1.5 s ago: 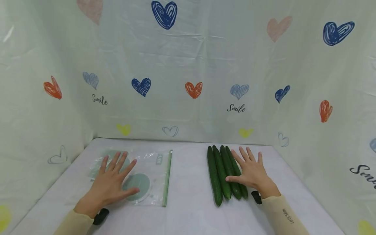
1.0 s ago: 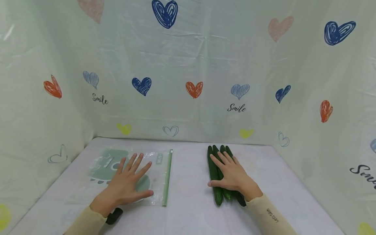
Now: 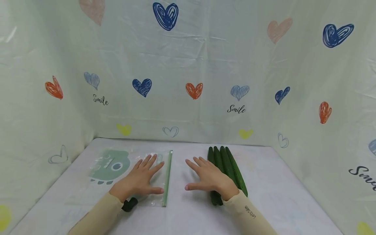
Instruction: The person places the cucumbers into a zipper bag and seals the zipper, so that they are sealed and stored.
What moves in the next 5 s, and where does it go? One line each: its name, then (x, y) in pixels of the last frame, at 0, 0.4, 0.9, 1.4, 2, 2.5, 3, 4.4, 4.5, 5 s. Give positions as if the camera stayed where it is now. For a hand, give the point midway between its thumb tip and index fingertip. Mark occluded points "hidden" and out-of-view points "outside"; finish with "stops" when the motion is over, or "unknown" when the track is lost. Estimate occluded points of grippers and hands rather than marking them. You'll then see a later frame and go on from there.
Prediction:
left hand: (161, 178) (158, 180) (155, 183) (155, 184) (149, 183) (157, 169) (156, 177) (158, 169) (157, 167) (156, 166)
right hand: (184, 176) (172, 179) (168, 179) stops

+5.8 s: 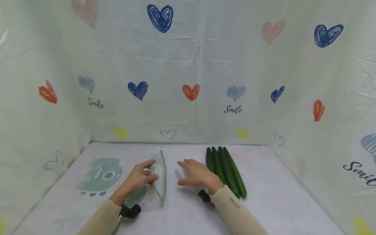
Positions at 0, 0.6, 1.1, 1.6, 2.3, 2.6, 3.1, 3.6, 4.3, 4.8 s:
dark green cucumber: (211, 174) (211, 174) (209, 177) (204, 177) (196, 179) (194, 179) (195, 179) (191, 179) (177, 189) (164, 190)
right hand: (176, 174) (201, 176) (202, 182) (197, 184) (193, 186) (190, 185) (190, 179) (188, 180) (179, 192) (170, 192)

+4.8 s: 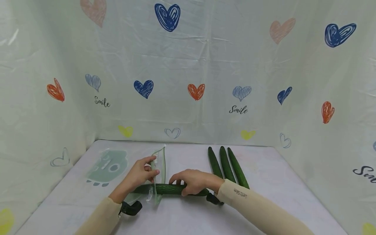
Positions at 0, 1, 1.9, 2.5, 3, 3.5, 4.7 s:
dark green cucumber: (168, 189) (164, 193) (141, 188) (143, 190) (143, 190) (143, 188) (129, 188)
right hand: (174, 192) (186, 197) (161, 192) (167, 197) (168, 195) (167, 191) (160, 191)

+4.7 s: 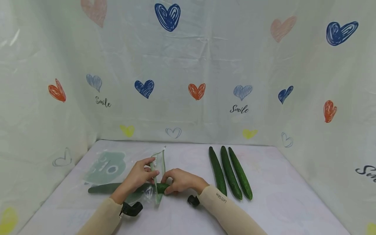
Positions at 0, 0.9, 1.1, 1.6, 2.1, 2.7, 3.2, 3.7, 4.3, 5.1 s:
dark green cucumber: (130, 188) (123, 188) (121, 188) (117, 188) stops
dark green cucumber: (219, 172) (219, 172) (219, 172) (219, 172) (219, 172) (219, 172) (219, 172) (219, 176) (210, 177) (201, 177)
left hand: (155, 167) (152, 167) (151, 167) (147, 167) (147, 167) (149, 168) stops
right hand: (161, 191) (159, 190) (156, 189) (152, 189) (154, 187) (201, 172) (213, 173) (212, 177) (206, 179) (201, 180)

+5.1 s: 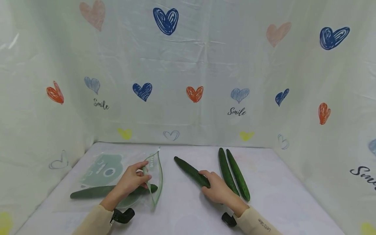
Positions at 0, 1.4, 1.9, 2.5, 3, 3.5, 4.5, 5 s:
dark green cucumber: (199, 178) (174, 177) (153, 177) (138, 180) (141, 180) (143, 180) (123, 180) (124, 180)
right hand: (199, 181) (188, 182) (166, 181) (153, 182) (161, 184) (167, 185) (149, 181) (156, 183)

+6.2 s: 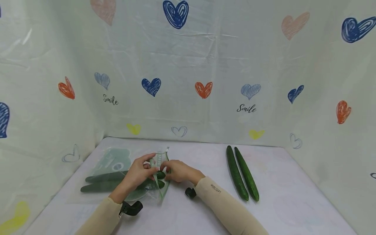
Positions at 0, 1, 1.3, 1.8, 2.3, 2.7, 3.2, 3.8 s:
dark green cucumber: (235, 173) (235, 173) (235, 173) (236, 174) (235, 174) (224, 174) (203, 175) (190, 177)
right hand: (160, 176) (217, 166) (226, 167) (230, 172) (228, 172) (219, 173) (200, 180) (190, 182)

